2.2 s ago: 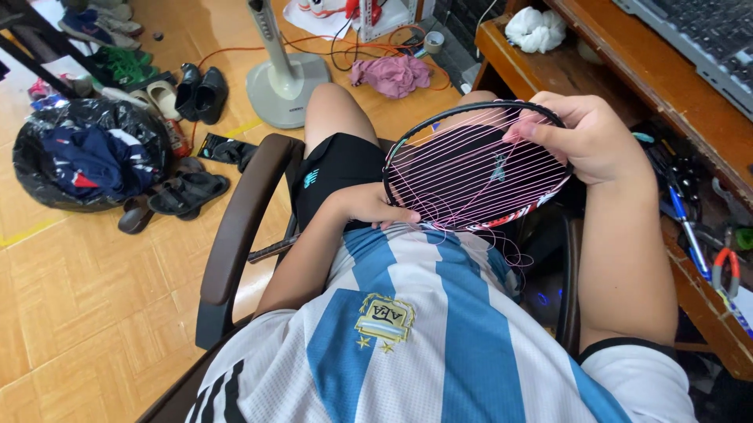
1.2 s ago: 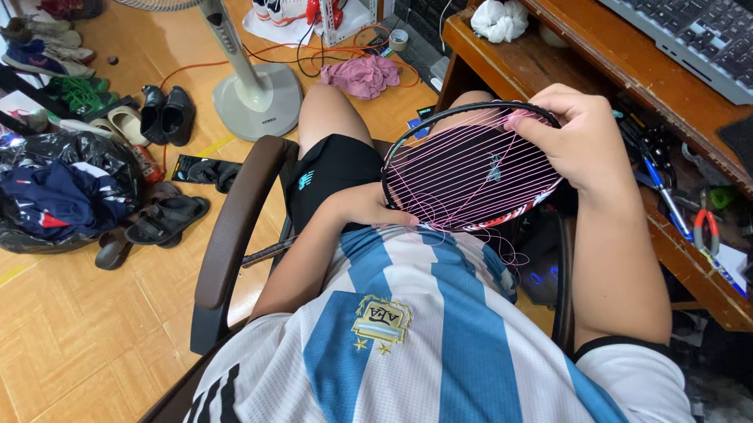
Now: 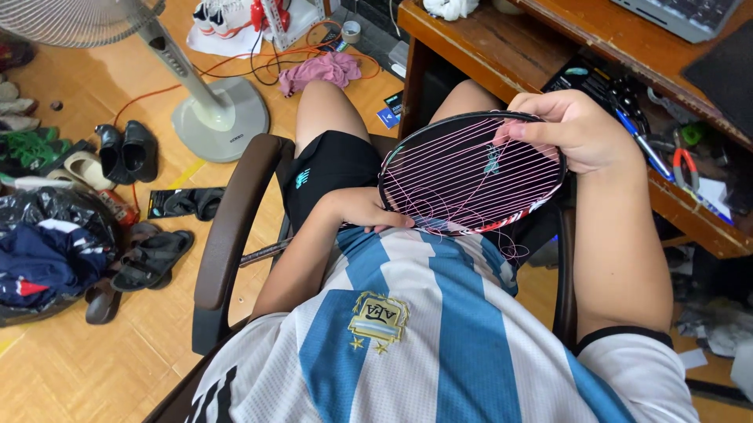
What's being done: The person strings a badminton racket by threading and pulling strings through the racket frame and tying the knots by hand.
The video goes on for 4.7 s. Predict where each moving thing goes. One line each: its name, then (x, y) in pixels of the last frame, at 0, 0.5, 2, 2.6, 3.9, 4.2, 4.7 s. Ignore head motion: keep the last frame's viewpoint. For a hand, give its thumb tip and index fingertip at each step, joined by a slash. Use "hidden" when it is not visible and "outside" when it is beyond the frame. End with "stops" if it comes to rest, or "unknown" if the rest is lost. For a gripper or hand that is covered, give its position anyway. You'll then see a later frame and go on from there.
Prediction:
badminton racket with pink strings: (468, 175) (479, 176) (482, 193) (483, 195) (463, 202) (470, 201) (518, 181)
loose pink racket string: (506, 244) (506, 252) (511, 273) (509, 274) (508, 273) (512, 272) (504, 259)
left hand: (412, 223)/(380, 234) (420, 221)/(391, 228) (420, 219)/(420, 217) (473, 166)/(481, 143) (462, 148)/(463, 144) (431, 173)/(437, 166) (444, 184)/(445, 185)
right hand: (513, 130)/(502, 133) (516, 131)/(519, 125) (536, 168)/(519, 155) (533, 163)/(512, 154) (456, 165)/(458, 153) (476, 154)/(480, 155) (512, 129)/(518, 128)

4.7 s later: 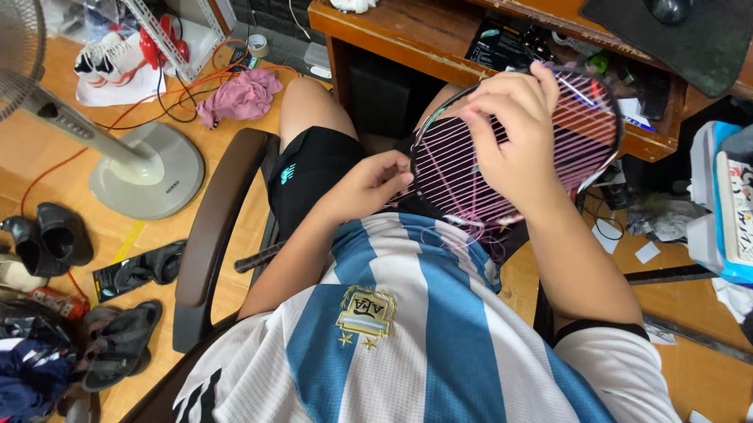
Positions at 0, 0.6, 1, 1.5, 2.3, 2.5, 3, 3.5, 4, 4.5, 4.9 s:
badminton racket with pink strings: (482, 159) (524, 102) (539, 107) (541, 107) (543, 125) (540, 126) (537, 125) (541, 124) (536, 126) (535, 121) (528, 113)
loose pink racket string: (492, 237) (482, 230) (481, 239) (483, 238) (479, 247) (480, 247) (479, 248) (478, 249) (475, 250) (474, 249) (424, 151)
left hand: (412, 178)/(414, 179) (413, 178)/(418, 173) (418, 184)/(426, 149) (421, 188)/(418, 122) (424, 190)/(425, 133) (422, 191)/(425, 135) (419, 185)/(421, 133) (421, 186)/(423, 135) (422, 187)/(424, 137) (421, 186)/(423, 139) (421, 185)/(427, 151)
right hand: (465, 111)/(471, 109) (489, 125)/(484, 117) (462, 146)/(461, 133) (503, 125)/(495, 117) (447, 157)/(448, 131) (452, 154)/(442, 131) (448, 145)/(453, 135) (444, 147)/(448, 137) (436, 150)/(440, 141) (438, 148)/(446, 141) (421, 158)/(421, 145)

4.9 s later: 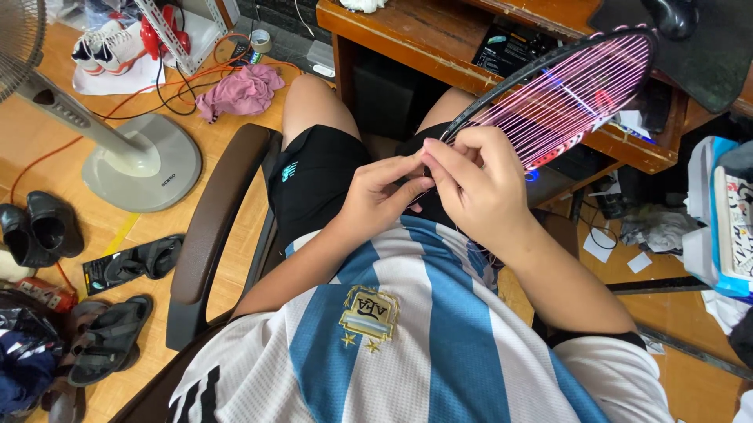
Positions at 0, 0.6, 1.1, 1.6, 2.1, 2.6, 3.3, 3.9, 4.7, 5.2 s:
badminton racket with pink strings: (539, 115) (485, 87) (442, 72) (433, 64) (436, 66) (446, 69) (445, 71) (424, 66) (434, 74) (424, 75)
loose pink racket string: (433, 150) (438, 182) (432, 178) (437, 180) (425, 180) (431, 176) (424, 178) (426, 187) (422, 193) (418, 210)
left hand: (427, 185)/(434, 151) (417, 168)/(414, 151) (410, 166)/(407, 153) (407, 161)/(400, 149) (408, 161)/(384, 153) (411, 167)/(363, 139) (409, 175)/(384, 167) (393, 166)/(378, 155) (397, 179)/(394, 164) (390, 173)/(389, 172)
right hand: (429, 158)/(430, 145) (432, 190)/(438, 193) (441, 180)/(464, 167) (446, 174)/(471, 159) (427, 197)/(426, 197) (430, 190)/(461, 187) (436, 182)/(439, 182) (407, 224)/(413, 227) (431, 180)/(440, 183) (397, 283)/(415, 279)

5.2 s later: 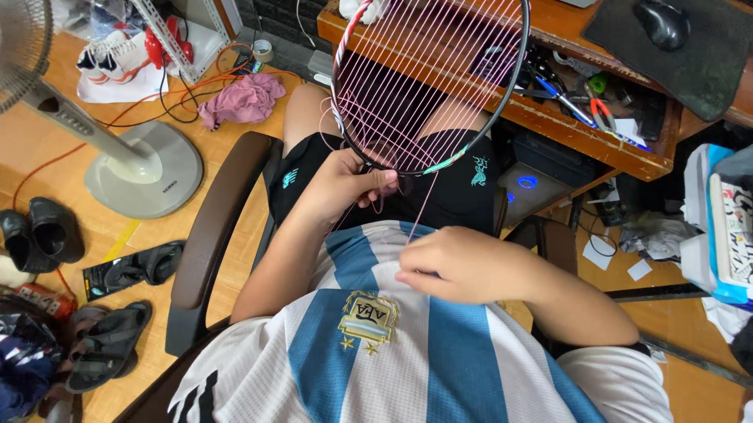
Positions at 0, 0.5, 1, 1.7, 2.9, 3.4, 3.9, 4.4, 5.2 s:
badminton racket with pink strings: (427, 80) (424, 73) (410, 71) (376, 63) (361, 49) (369, 46) (347, 42) (345, 42) (319, 43)
loose pink racket string: (421, 211) (438, 204) (431, 194) (400, 209) (393, 180) (397, 174) (400, 183) (421, 173) (408, 178)
left hand: (393, 175)/(392, 175) (387, 161)/(387, 166) (378, 159)/(381, 162) (352, 150)/(353, 163) (349, 145)/(353, 149) (353, 145)/(357, 147) (344, 141)/(346, 143) (349, 146)/(350, 150) (334, 148)/(337, 150)
right hand: (400, 283)/(418, 280) (429, 181)/(441, 179) (431, 163)/(437, 155) (398, 312)/(396, 305) (405, 197)/(420, 195) (413, 146)/(415, 143) (409, 237)/(406, 231) (435, 160)/(433, 163) (435, 257)/(434, 252)

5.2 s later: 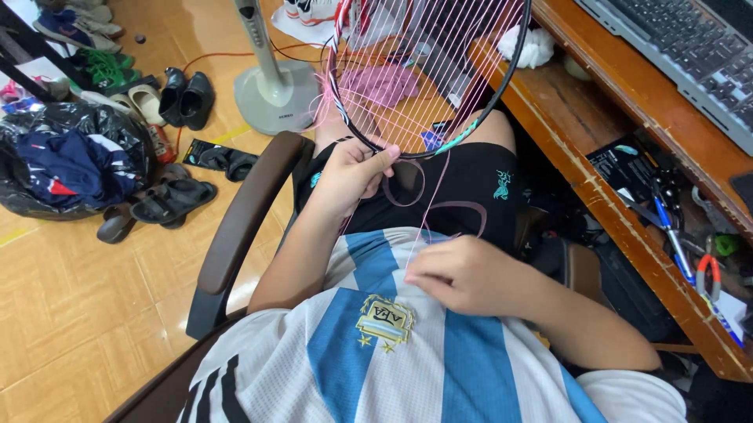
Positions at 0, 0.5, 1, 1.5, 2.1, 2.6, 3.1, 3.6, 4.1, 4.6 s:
badminton racket with pink strings: (426, 65) (457, 72) (441, 64) (457, 73) (442, 62) (449, 65) stops
loose pink racket string: (431, 207) (454, 188) (434, 204) (442, 201) (441, 190) (432, 201) (441, 189) (436, 197) (472, 183) (485, 173)
left hand: (389, 152)/(392, 156) (407, 160)/(405, 174) (400, 157)/(393, 174) (403, 165)/(407, 169) (398, 160)/(400, 168) (400, 165)/(403, 170) (401, 163)/(401, 174) (400, 163)/(405, 166) stops
right hand: (412, 285)/(415, 281) (456, 180)/(455, 181) (412, 268)/(414, 264) (451, 190)/(448, 187) (437, 212)/(453, 214) (436, 225)/(430, 221) (443, 196)/(455, 190) (421, 227)/(420, 226) (453, 187)/(467, 190) (493, 167)/(501, 165)

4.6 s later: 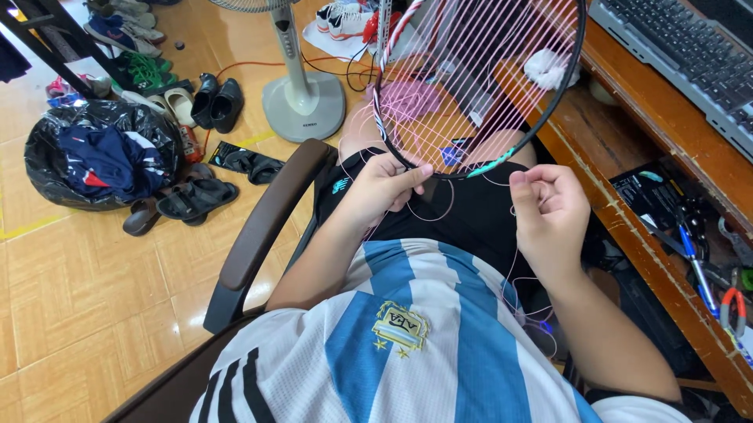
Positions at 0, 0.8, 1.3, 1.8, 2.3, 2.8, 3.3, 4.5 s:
badminton racket with pink strings: (476, 80) (475, 80) (468, 76) (490, 86) (471, 75) (491, 82) (477, 80) (504, 96)
loose pink racket string: (508, 186) (469, 195) (438, 207) (468, 215) (459, 212) (469, 200) (472, 219) (482, 233)
left hand: (425, 168)/(430, 172) (424, 169)/(428, 171) (423, 168)/(423, 172) (432, 174)/(434, 180) (423, 167)/(425, 170) (430, 173)/(433, 178) (426, 168)/(428, 174) (441, 182)/(442, 183)
right hand: (516, 180)/(525, 179) (457, 217)/(457, 209) (449, 246)/(447, 239) (479, 196)/(479, 195) (435, 268)/(441, 266) (473, 203)/(470, 198) (441, 258)/(459, 263) (520, 215)/(547, 207)

